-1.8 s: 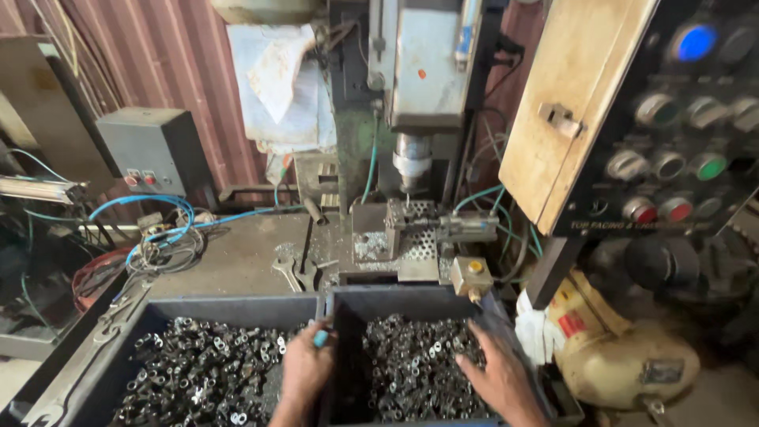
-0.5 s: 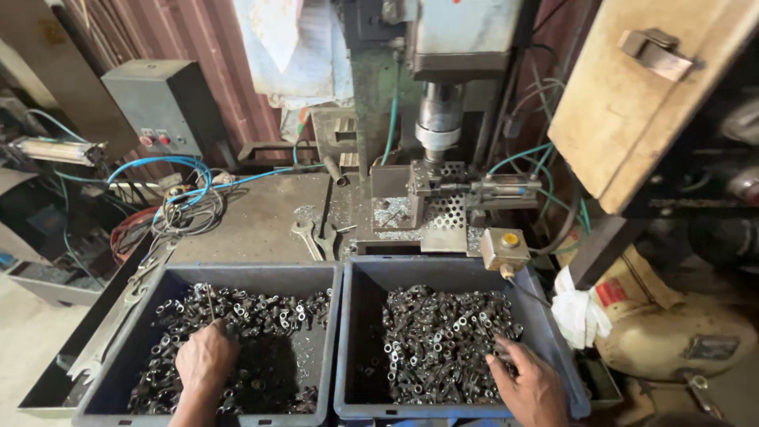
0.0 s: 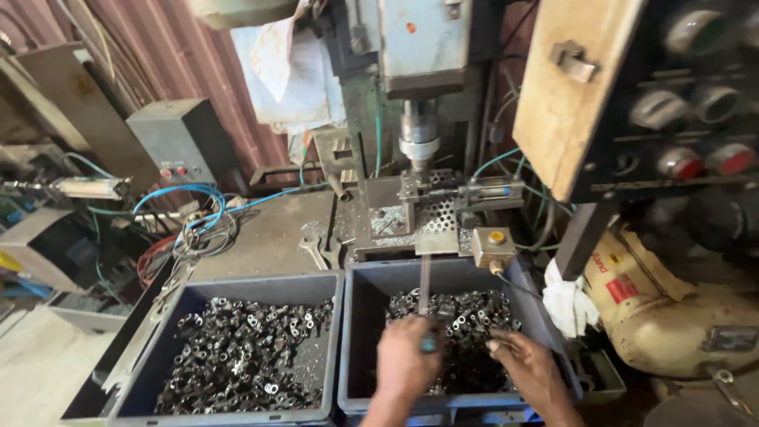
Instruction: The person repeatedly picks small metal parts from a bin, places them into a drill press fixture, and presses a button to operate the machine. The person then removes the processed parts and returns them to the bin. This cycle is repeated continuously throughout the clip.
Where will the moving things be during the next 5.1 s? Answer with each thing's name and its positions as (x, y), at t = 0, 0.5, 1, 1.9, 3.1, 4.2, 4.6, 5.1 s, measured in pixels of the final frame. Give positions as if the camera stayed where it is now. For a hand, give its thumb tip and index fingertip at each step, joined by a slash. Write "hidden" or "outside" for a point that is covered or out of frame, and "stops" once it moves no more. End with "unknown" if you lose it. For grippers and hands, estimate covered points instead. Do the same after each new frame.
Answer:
blue-handled screwdriver: (426, 314) (505, 316) (438, 369) (413, 210) (364, 290) (383, 306) stops
small metal eyelet part: hidden (515, 330) (509, 340) (491, 340) (504, 338) (435, 200) (424, 193) (424, 193)
left hand: (437, 339)/(435, 327) (502, 362)/(510, 338) (435, 378)/(441, 342) (404, 209)/(406, 207) (378, 291)/(375, 283) (383, 311)/(384, 300) (382, 311)/(384, 296) (383, 307)/(382, 291)
right hand: (494, 346)/(491, 334) (514, 341)/(506, 329) (507, 345)/(502, 329) (495, 357)/(493, 348) (497, 345)/(495, 337) (442, 201)/(444, 199) (486, 241)/(490, 227) (485, 293)/(498, 269)

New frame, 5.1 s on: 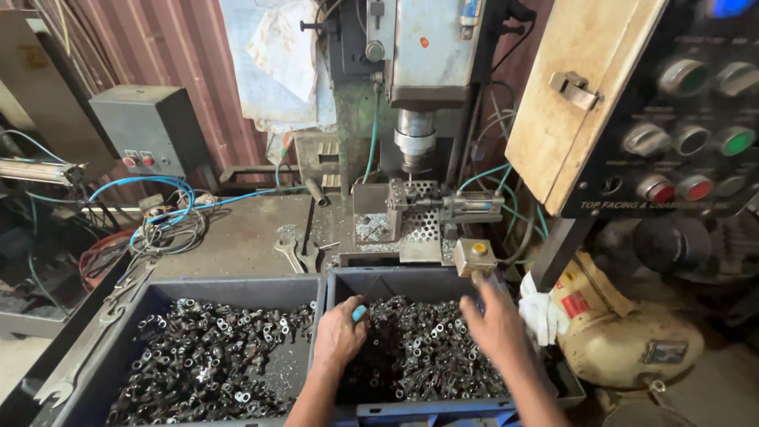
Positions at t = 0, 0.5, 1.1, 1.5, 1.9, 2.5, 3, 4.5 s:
blue-handled screwdriver: (362, 308) (244, 319) (191, 338) (193, 330) (363, 319) (435, 338) (371, 363) (407, 221)
small metal eyelet part: hidden hidden hidden hidden hidden (466, 342) (475, 339) (491, 340)
left hand: (364, 314)/(362, 297) (240, 335)/(236, 317) (199, 363)/(196, 373) (217, 351)/(206, 348) (379, 337)/(373, 329) (433, 374)/(438, 347) (377, 362)/(370, 336) (396, 222)/(393, 223)
right hand: (464, 302)/(476, 280) (443, 362)/(450, 340) (449, 367)/(455, 346) (445, 363)/(450, 341) (447, 355)/(445, 347) (459, 357)/(459, 340) (476, 352)/(475, 334) (490, 362)/(489, 350)

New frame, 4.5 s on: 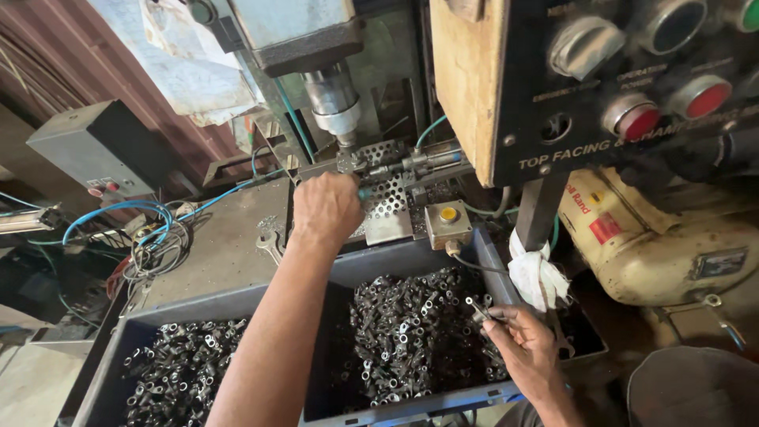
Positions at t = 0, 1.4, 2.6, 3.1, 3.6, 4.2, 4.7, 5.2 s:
blue-handled screwdriver: (362, 193) (341, 310) (330, 294) (219, 338) (213, 353) (209, 347) (259, 336) (422, 308)
small metal eyelet part: (478, 310) (386, 172) (361, 172) stops
left hand: (348, 198)/(347, 198) (338, 315)/(341, 297) (333, 301)/(330, 283) (226, 353)/(227, 344) (217, 377)/(220, 386) (219, 370)/(221, 380) (284, 339)/(279, 329) (438, 336)/(434, 324)
right hand: (488, 326)/(487, 313) (405, 171)/(410, 170) (445, 256)/(461, 224) (440, 337)/(445, 311) (444, 342)/(449, 317) (441, 338)/(445, 314) (443, 338)/(447, 314) (466, 333)/(457, 317)

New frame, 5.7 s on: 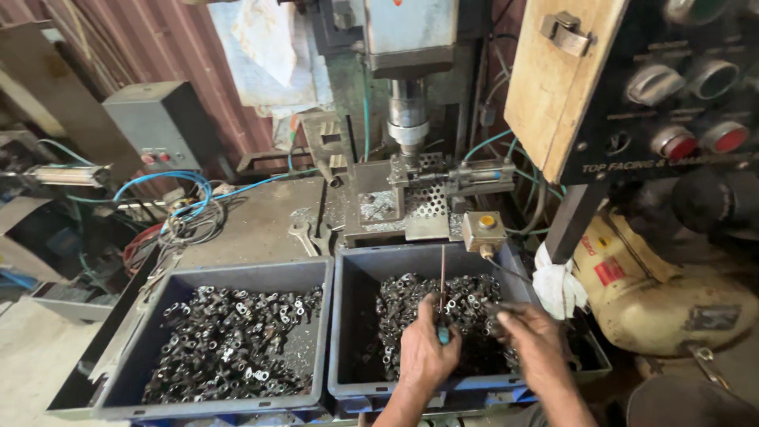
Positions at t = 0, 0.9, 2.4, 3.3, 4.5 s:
blue-handled screwdriver: (442, 306) (405, 188) (375, 297) stops
small metal eyelet part: (498, 311) (519, 314) (429, 212) (413, 178) (413, 178)
left hand: (450, 325)/(437, 299) (392, 189)/(395, 188) (375, 300)/(377, 285) stops
right hand: (504, 318)/(502, 308) (516, 329)/(517, 321) (443, 212)/(445, 210) (447, 201)/(450, 192) (543, 272)/(582, 239)

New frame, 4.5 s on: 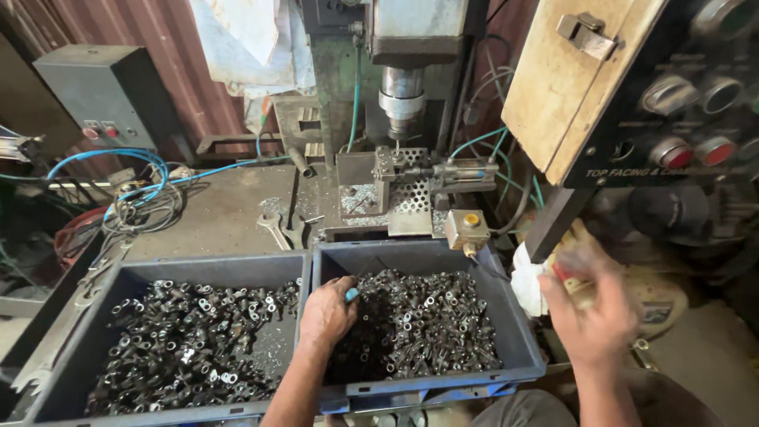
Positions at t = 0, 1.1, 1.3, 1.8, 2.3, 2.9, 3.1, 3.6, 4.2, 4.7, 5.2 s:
blue-handled screwdriver: (355, 291) (212, 330) (211, 330) (196, 329) (199, 334) (466, 305) (469, 314) (374, 199) (368, 182) (344, 295) (354, 296)
small metal eyelet part: hidden hidden hidden hidden hidden (479, 331) (479, 331) (472, 321) (458, 329) (471, 318) (414, 200)
left hand: (354, 295)/(354, 280) (209, 341)/(210, 350) (211, 343)/(211, 357) (213, 356)/(204, 359) (214, 343)/(199, 348) (459, 344)/(463, 324) (453, 353)/(463, 325) (372, 207)/(373, 196) (370, 191)/(367, 189) (346, 296)/(347, 283) (353, 299)/(355, 285)
right hand: (530, 272)/(568, 241) (452, 341)/(456, 326) (454, 341)/(461, 321) (489, 340)/(477, 312) (454, 338)/(462, 314) (478, 324)/(466, 318) (474, 329)/(466, 320) (457, 338)/(456, 320) (461, 337)/(457, 331) (476, 321)/(469, 318) (424, 201)/(424, 200)

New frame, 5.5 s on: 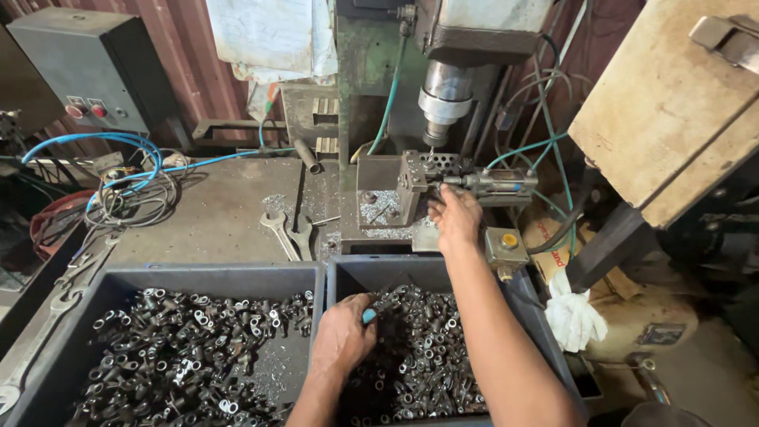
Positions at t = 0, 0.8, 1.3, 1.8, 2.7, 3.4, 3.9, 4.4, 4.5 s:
blue-handled screwdriver: (371, 312) (368, 312) (362, 311) (360, 310) (211, 297) (194, 334) (202, 332) (199, 331) (194, 329)
left hand: (370, 318)/(373, 301) (369, 318)/(370, 298) (364, 314)/(363, 297) (362, 313)/(362, 297) (218, 341)/(210, 336) (202, 352)/(201, 362) (204, 347)/(202, 360) stops
right hand: (445, 187)/(448, 190) (494, 255)/(506, 236) (585, 311)/(655, 275) (488, 349)/(477, 329) (462, 365)/(467, 338) (466, 364)/(481, 328) (469, 356)/(479, 323) (462, 363)/(470, 334) (462, 362)/(469, 334)

